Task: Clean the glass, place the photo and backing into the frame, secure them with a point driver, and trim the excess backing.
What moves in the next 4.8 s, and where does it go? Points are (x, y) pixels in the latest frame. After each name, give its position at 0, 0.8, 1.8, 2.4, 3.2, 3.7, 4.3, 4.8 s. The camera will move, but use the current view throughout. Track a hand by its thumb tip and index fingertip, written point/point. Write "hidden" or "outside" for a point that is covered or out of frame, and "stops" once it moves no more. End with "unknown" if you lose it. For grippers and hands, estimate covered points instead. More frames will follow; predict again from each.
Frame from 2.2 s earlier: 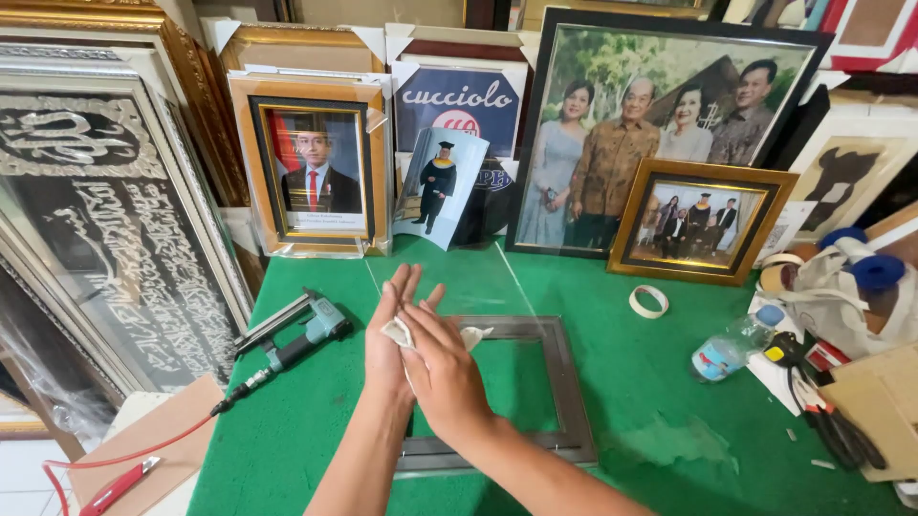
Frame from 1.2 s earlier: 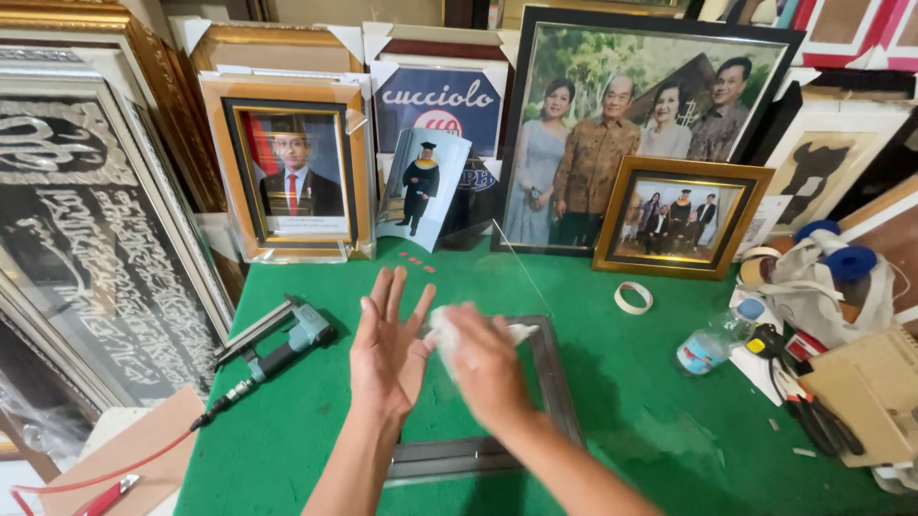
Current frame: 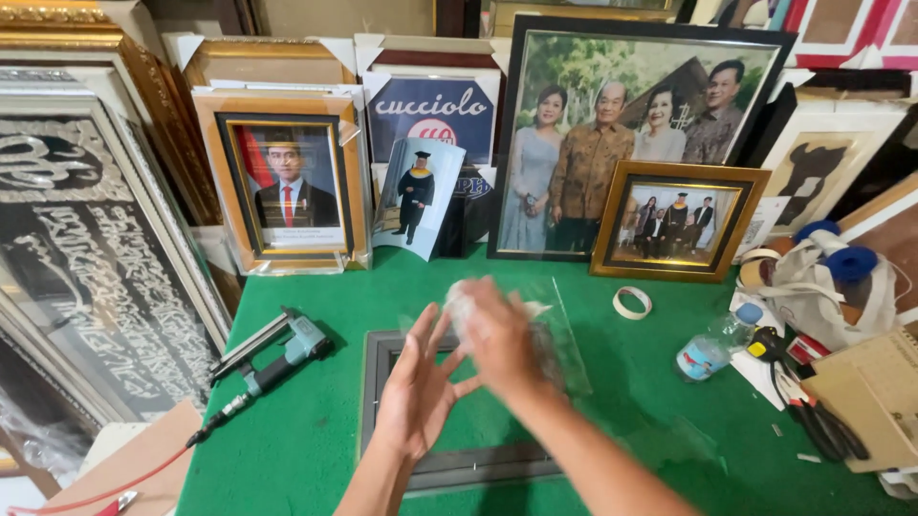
clear glass pane: (485, 351) (466, 371) (436, 348) (487, 358) (462, 396) (464, 398) (463, 397) (456, 398)
white cleaning cloth: (468, 304) (543, 304) (650, 403) stops
left hand: (412, 336)/(436, 304) (380, 365)/(406, 325) (273, 355)/(334, 343) (331, 400)/(352, 403) (366, 444)/(360, 422) stops
right hand: (472, 316)/(458, 311) (543, 308)/(542, 284) (545, 307)/(511, 300) (582, 319)/(552, 311) (541, 360)/(521, 360) (539, 360)/(519, 358) (525, 371)/(539, 360) (505, 395)/(518, 367)

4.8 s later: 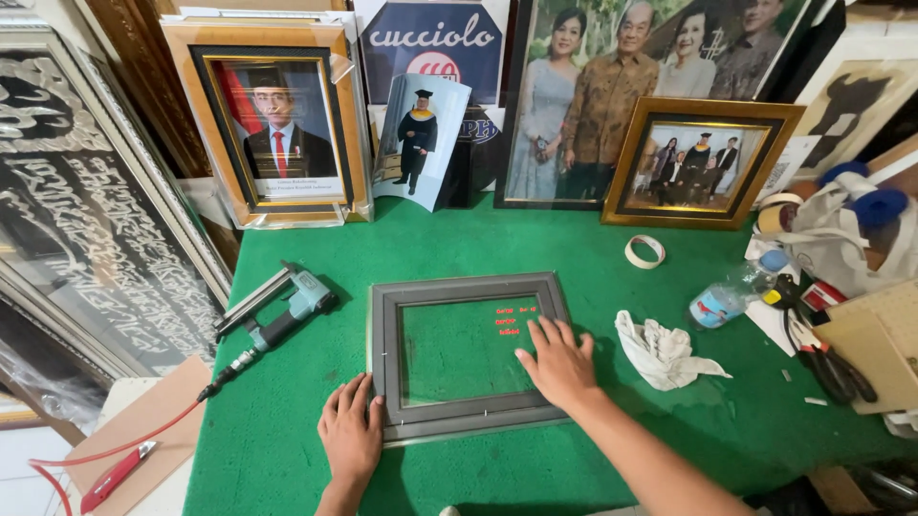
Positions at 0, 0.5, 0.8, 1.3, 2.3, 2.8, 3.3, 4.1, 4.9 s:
white cleaning cloth: (661, 354) (661, 354) (661, 354) (661, 354) (648, 327) (507, 316) (393, 336) (434, 367) (449, 330)
left hand: (378, 400)/(370, 377) (379, 377)/(367, 366) (394, 345)/(368, 358) (411, 315)/(392, 326) (392, 368)/(374, 343) (388, 373)/(374, 342) (383, 374)/(373, 343) (384, 375)/(372, 343) (257, 374)/(278, 359)
right hand: (518, 349)/(530, 321) (572, 327)/(575, 322) (554, 323)/(569, 328) (548, 298)/(561, 304) (616, 343)/(631, 310) (514, 328)/(507, 315) (413, 355)/(395, 346) (460, 372)/(455, 364) (484, 341)/(479, 348)

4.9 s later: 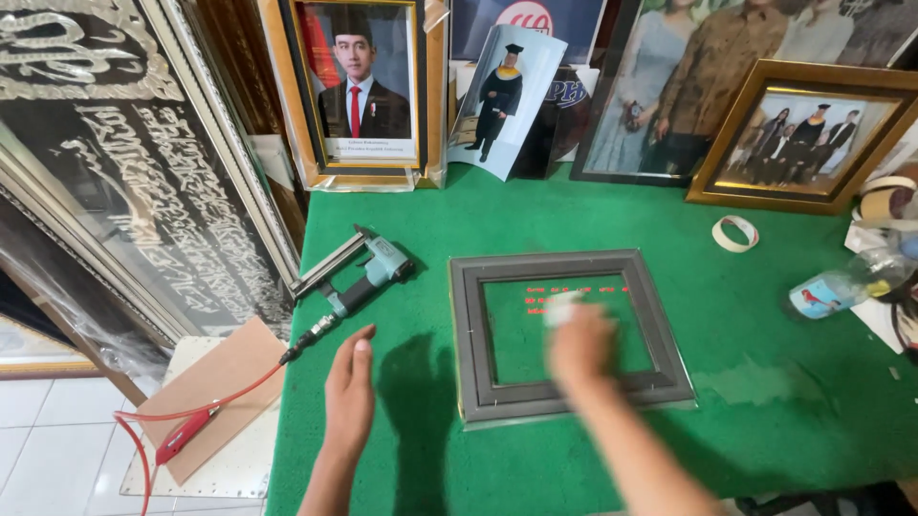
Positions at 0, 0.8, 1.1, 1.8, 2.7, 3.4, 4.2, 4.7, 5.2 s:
white cleaning cloth: (565, 307) (414, 448) (478, 388) (562, 316) (548, 314) (494, 346) (624, 362) (622, 306) (484, 282)
left hand: (361, 343)/(374, 328) (393, 345)/(395, 326) (416, 357)/(437, 357) (497, 327)/(508, 330) (470, 339)/(465, 308) (474, 338)/(465, 306) (486, 345)/(465, 306) (485, 344)/(468, 305) (479, 338)/(468, 306)
right hand: (577, 320)/(570, 326) (407, 438)/(386, 416) (493, 369)/(481, 356) (588, 315)/(592, 298) (561, 321)/(557, 313) (496, 350)/(494, 342) (636, 371)/(624, 356) (623, 307)/(617, 304) (480, 288)/(484, 252)

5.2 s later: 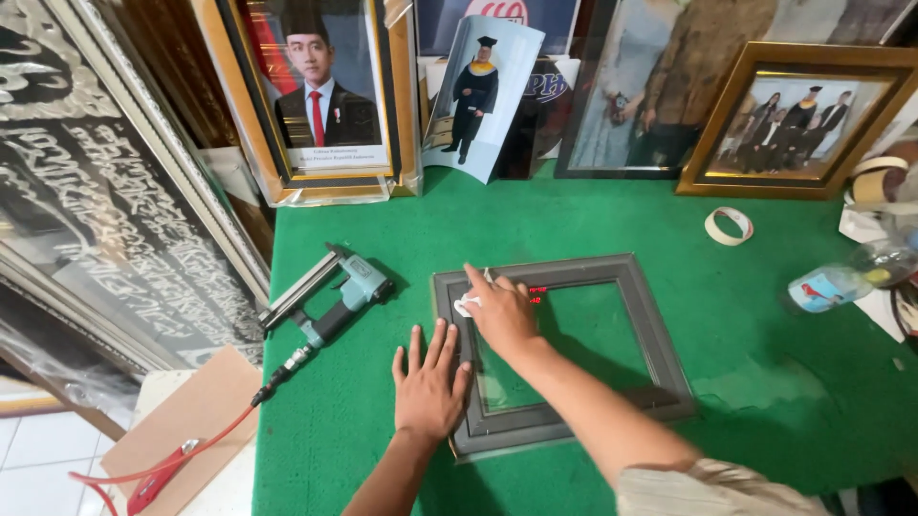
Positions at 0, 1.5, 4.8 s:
clear glass pane: (556, 348) (564, 349) (540, 332)
white cleaning cloth: (469, 302) (460, 337) hidden
graduation portrait photo: (478, 96) (478, 96) (529, 85)
left hand: (467, 364)/(454, 328) (467, 365)/(452, 327) (437, 335)/(419, 316)
right hand: (466, 306)/(467, 267) (463, 340)/(451, 319) outside

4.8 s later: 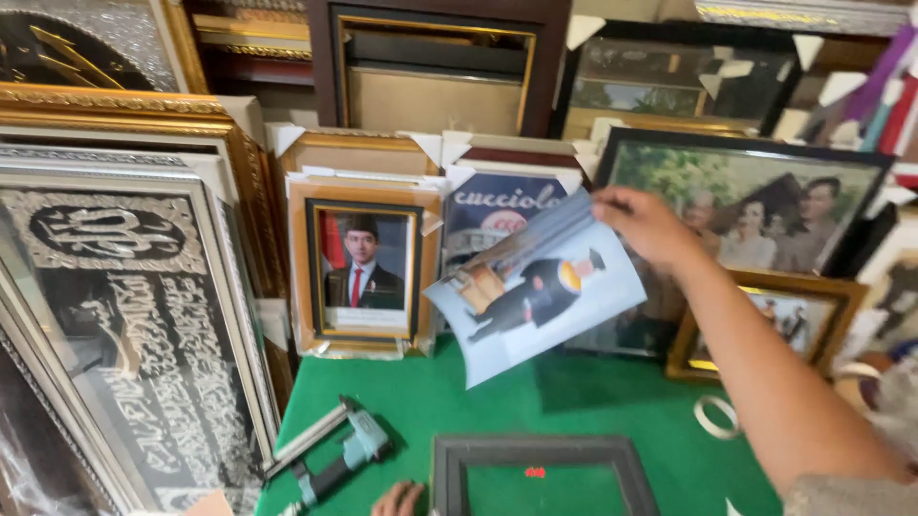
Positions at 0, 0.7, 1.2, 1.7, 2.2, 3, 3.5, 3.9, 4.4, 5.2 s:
white cleaning cloth: hidden outside outside (726, 483) (666, 496) outside stops
graduation portrait photo: (534, 290) outside outside (596, 509) (570, 504) outside outside (681, 501) (705, 497) outside
left hand: (435, 507)/(420, 482) outside/(555, 511) outside/(568, 506) outside/(561, 514) outside/(543, 506) outside outside outside outside outside
right hand: (596, 209)/(588, 205) (770, 447)/(713, 471) outside (710, 490)/(706, 454) (661, 499)/(645, 472) outside (534, 486)/(504, 486) outside outside outside/(652, 507)

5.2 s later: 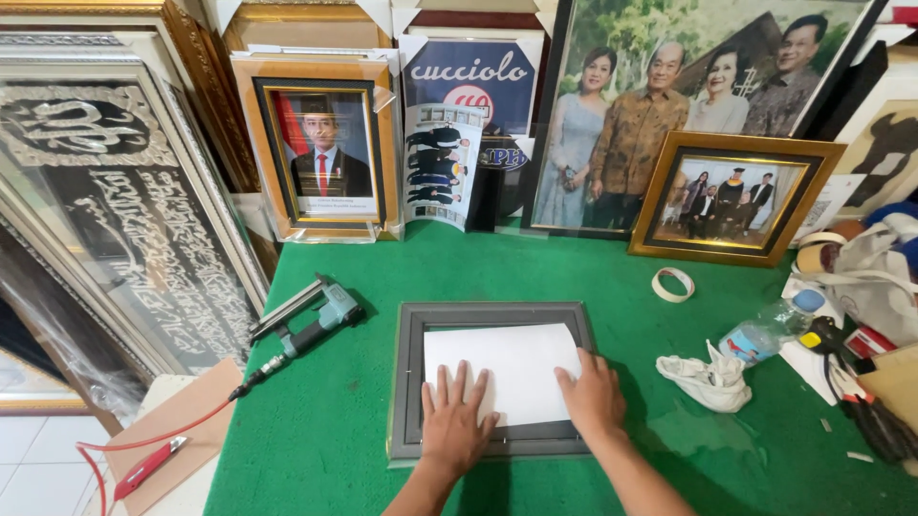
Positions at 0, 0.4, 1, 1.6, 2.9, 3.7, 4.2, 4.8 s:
graduation portrait photo: (502, 373) (498, 375) (497, 375) (509, 354) stops
brown backing board: (172, 434) (172, 434) (172, 434) (172, 434) (173, 426) (153, 422) (145, 468) outside
left hand: (496, 413)/(484, 370) (490, 403)/(475, 360) (458, 397)/(455, 383) outside (132, 502)/(109, 485) (131, 507)/(122, 486) outside outside
right hand: (558, 369)/(580, 350) (526, 399)/(535, 366) (556, 395)/(543, 382) (447, 409)/(471, 422) (252, 412)/(273, 402) (208, 386)/(225, 379) (193, 423)/(226, 399) outside

